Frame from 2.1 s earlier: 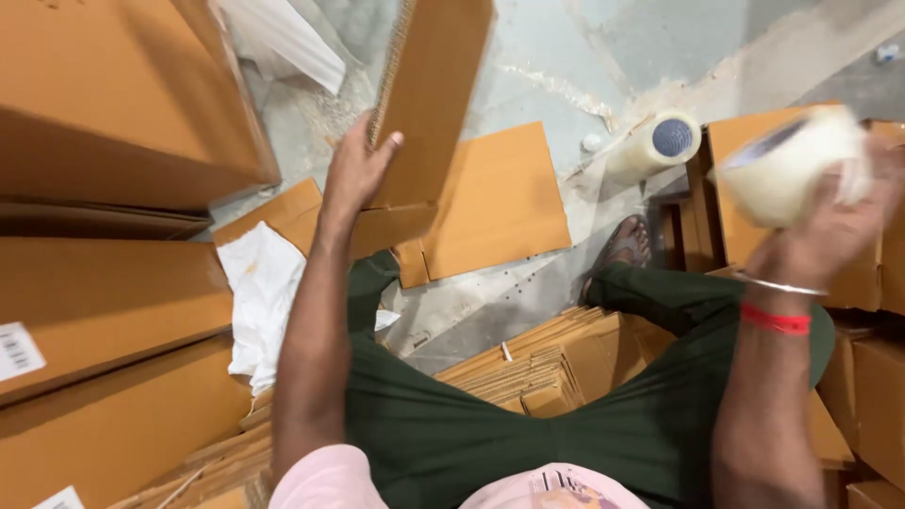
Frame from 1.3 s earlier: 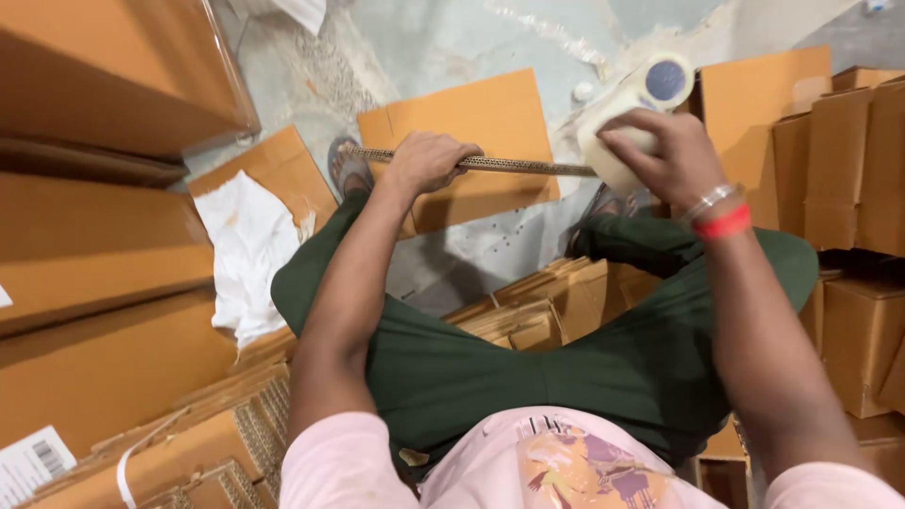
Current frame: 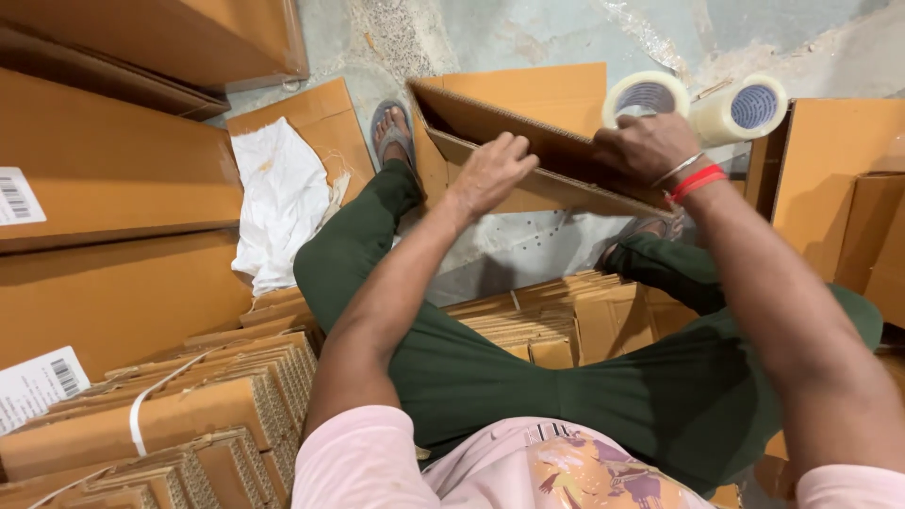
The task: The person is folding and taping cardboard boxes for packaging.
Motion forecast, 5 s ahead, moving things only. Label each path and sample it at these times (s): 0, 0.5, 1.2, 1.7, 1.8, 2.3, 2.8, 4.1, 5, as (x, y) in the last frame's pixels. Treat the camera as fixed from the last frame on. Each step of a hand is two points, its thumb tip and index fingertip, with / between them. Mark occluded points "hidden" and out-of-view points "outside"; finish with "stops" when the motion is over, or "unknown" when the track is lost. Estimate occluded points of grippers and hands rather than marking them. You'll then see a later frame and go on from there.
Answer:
narrow brown cardboard box: (544, 153) (525, 147) (527, 151) (527, 151) (530, 153) (516, 147) (518, 150) (529, 158) (523, 141)
clear packing tape roll: (645, 106) (661, 124) (659, 131) (658, 126) (656, 126) (657, 124) (658, 135) (642, 103) (641, 103)
left hand: (520, 164)/(524, 161) (506, 130)/(491, 116) (466, 148)/(448, 105) (485, 144)/(478, 135) (521, 153)/(499, 146) (594, 202)/(585, 198) (590, 192)/(565, 172) (565, 171)/(561, 147) (530, 173)/(549, 144)
right hand: (593, 156)/(604, 143) (607, 159)/(623, 153) (603, 165)/(620, 161) (602, 162)/(617, 159) (604, 163)/(616, 160) (604, 160)/(615, 157) (600, 171)/(610, 160) (594, 147)/(603, 132) (593, 140)/(603, 130)

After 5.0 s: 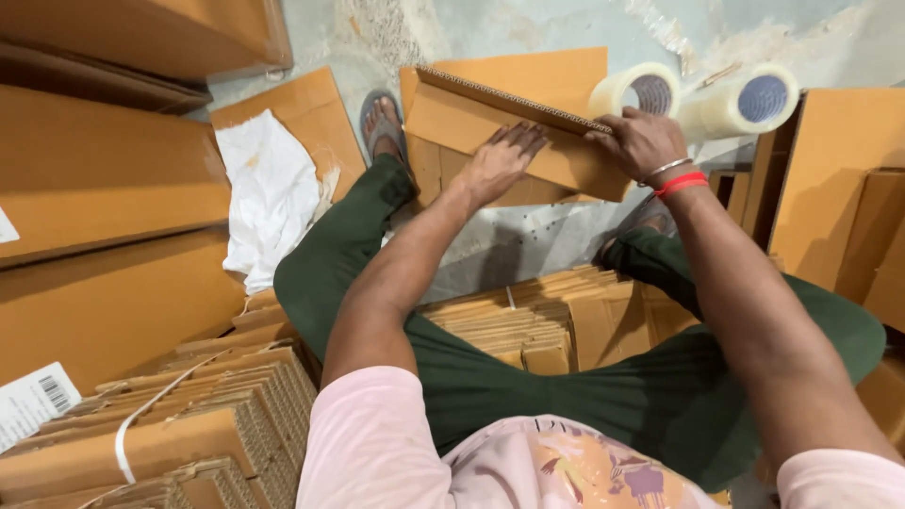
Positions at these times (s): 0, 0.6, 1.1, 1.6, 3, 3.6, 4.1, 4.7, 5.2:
narrow brown cardboard box: (516, 134) (497, 135) (501, 125) (507, 135) (495, 129) (501, 133) (501, 135) (500, 124) (498, 117)
clear packing tape roll: (639, 96) (640, 130) (653, 103) (633, 162) (605, 167) (604, 168) (608, 174) (759, 83) (610, 106)
left hand: (523, 168)/(543, 137) (521, 181)/(523, 164) (546, 184)/(550, 107) (549, 185)/(552, 113) (548, 174)/(546, 105) (407, 94)/(401, 102) (527, 184)/(532, 88) (536, 147)/(522, 92) (566, 94)/(547, 55)
right hand: (588, 136)/(599, 124) (566, 181)/(590, 137) (591, 155)/(613, 117) (666, 133)/(654, 130) (640, 132)/(630, 138) (639, 132)/(631, 135) (646, 141)/(638, 141) (860, 67)/(829, 62) (648, 78)/(637, 81)

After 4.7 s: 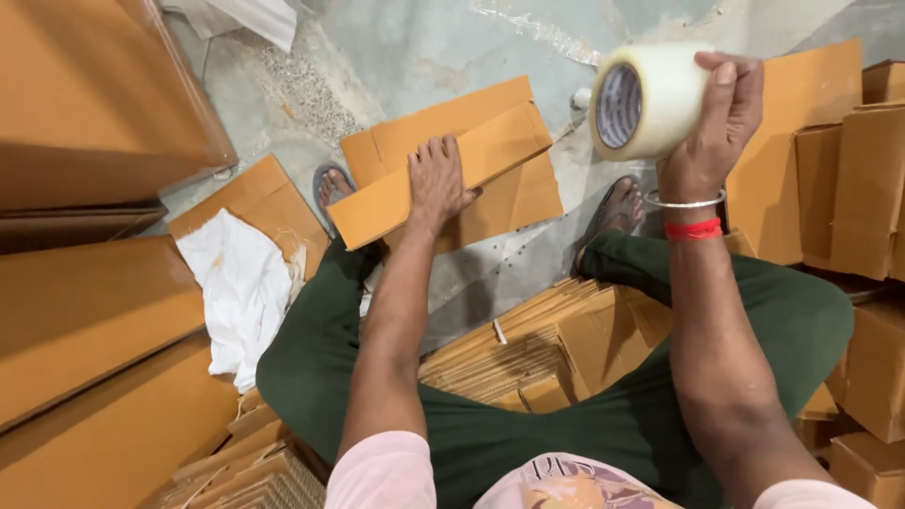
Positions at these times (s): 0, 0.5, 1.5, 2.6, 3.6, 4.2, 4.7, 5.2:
narrow brown cardboard box: (438, 175) (433, 172) (393, 165) (393, 165) (431, 184) (428, 177) (438, 190) (438, 187)
clear packing tape roll: (651, 102) (531, 141) (505, 107) (524, 150) (520, 155) (516, 147) (528, 203) (521, 203)
left hand: (478, 188)/(450, 143) (490, 137)/(464, 105) (498, 69)/(495, 70) (504, 97)/(492, 48) (509, 109)/(516, 109) (504, 193)/(481, 135) (479, 178)/(466, 141) (511, 183)/(475, 115)
right hand: (731, 73)/(704, 71) (557, 110)/(549, 113) (507, 108)/(526, 54) (525, 140)/(537, 117) (519, 142)/(532, 116) (507, 131)/(541, 108) (520, 189)/(527, 199) (514, 190)/(515, 195)

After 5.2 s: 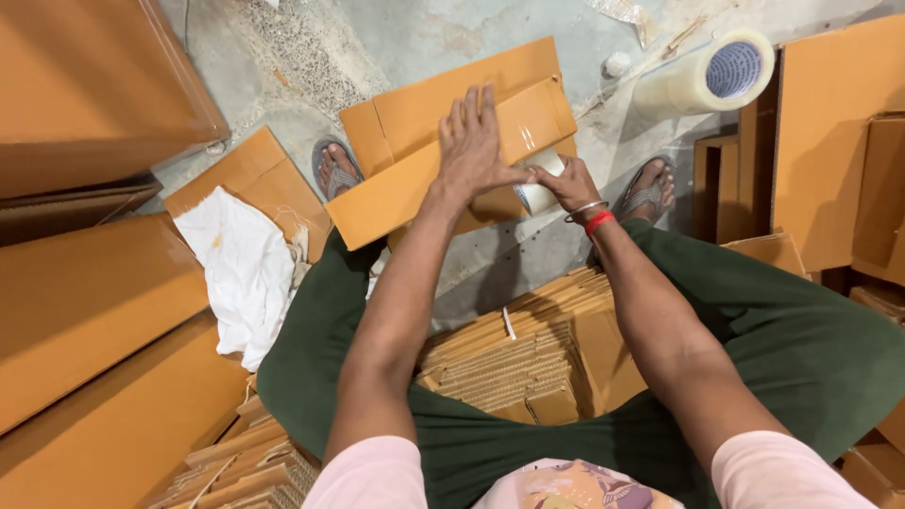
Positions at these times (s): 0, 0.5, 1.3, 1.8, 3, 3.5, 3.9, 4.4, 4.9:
narrow brown cardboard box: (445, 164) (441, 156) (441, 156) (450, 153) (466, 138) (505, 137) stops
clear packing tape roll: (539, 184) (542, 199) (537, 232) (536, 159) (543, 243) (475, 230) (465, 260) (457, 258) (458, 254)
left hand: (529, 166)/(490, 86) (570, 171)/(571, 159) (540, 159)/(538, 144) (540, 87)/(516, 69) (460, 202)/(421, 133) (465, 200)/(460, 198) (389, 163)/(389, 170) (426, 177)/(408, 179) (436, 177)/(441, 162)
right hand: (532, 170)/(532, 175) (555, 178)/(560, 149) (539, 209)/(538, 199) (558, 145)/(566, 131) (544, 209)/(535, 204) (475, 244)/(479, 154) (453, 261)/(450, 214) (445, 254)/(446, 208) (439, 250)/(467, 216)

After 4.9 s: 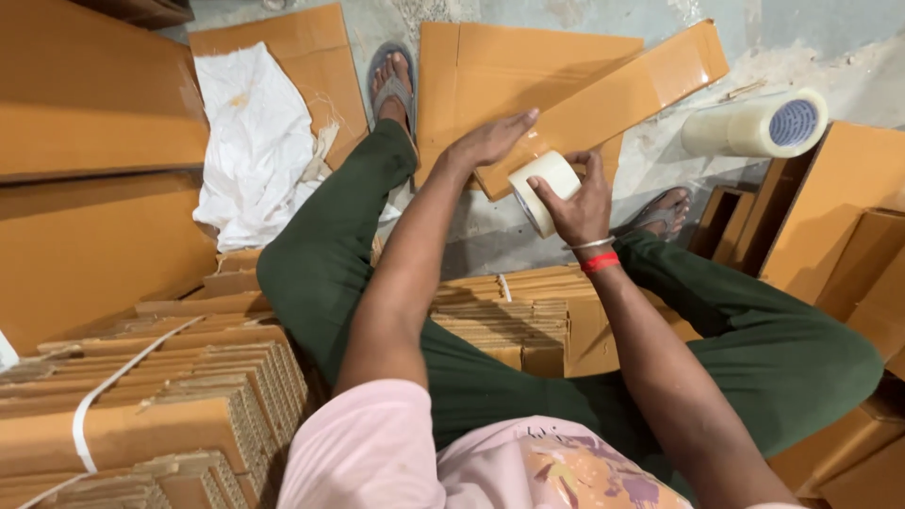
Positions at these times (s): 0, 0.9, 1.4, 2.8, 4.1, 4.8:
narrow brown cardboard box: (600, 109) (597, 110) (606, 106) (583, 96) (599, 83) hidden
clear packing tape roll: (546, 191) (537, 204) (526, 200) (535, 239) (554, 246) (611, 271)
left hand: (534, 117)/(528, 112) (498, 188)/(473, 135) (534, 190)/(500, 102) (534, 187)/(539, 163) (541, 162)/(558, 78) unknown
right hand: (532, 180)/(569, 158) (527, 205)/(531, 206) (519, 191)/(521, 190) (537, 222)/(534, 210) (534, 255)/(525, 233) (600, 265)/(608, 235)

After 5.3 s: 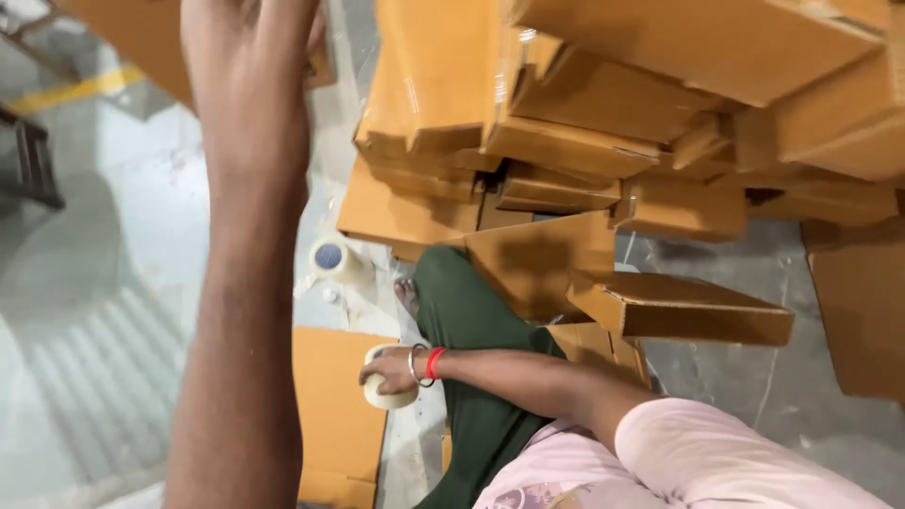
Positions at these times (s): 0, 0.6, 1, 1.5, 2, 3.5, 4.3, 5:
clear packing tape roll: (389, 376) (345, 350) (340, 367) (336, 367) (355, 362) (370, 297) (353, 330) (318, 389)
flattened cardboard box: (337, 413) (337, 413) (349, 394) (349, 398) (209, 410) (326, 317) (319, 307) (295, 287)
white cloth: outside outside outside outside outside outside outside (139, 437)
right hand: (382, 393)/(363, 385) (337, 362)/(337, 358) (346, 392)/(347, 390) (340, 393)/(341, 391) (354, 385)/(354, 383) (341, 280)/(353, 287) (316, 322)/(326, 317) (295, 392)/(291, 378)

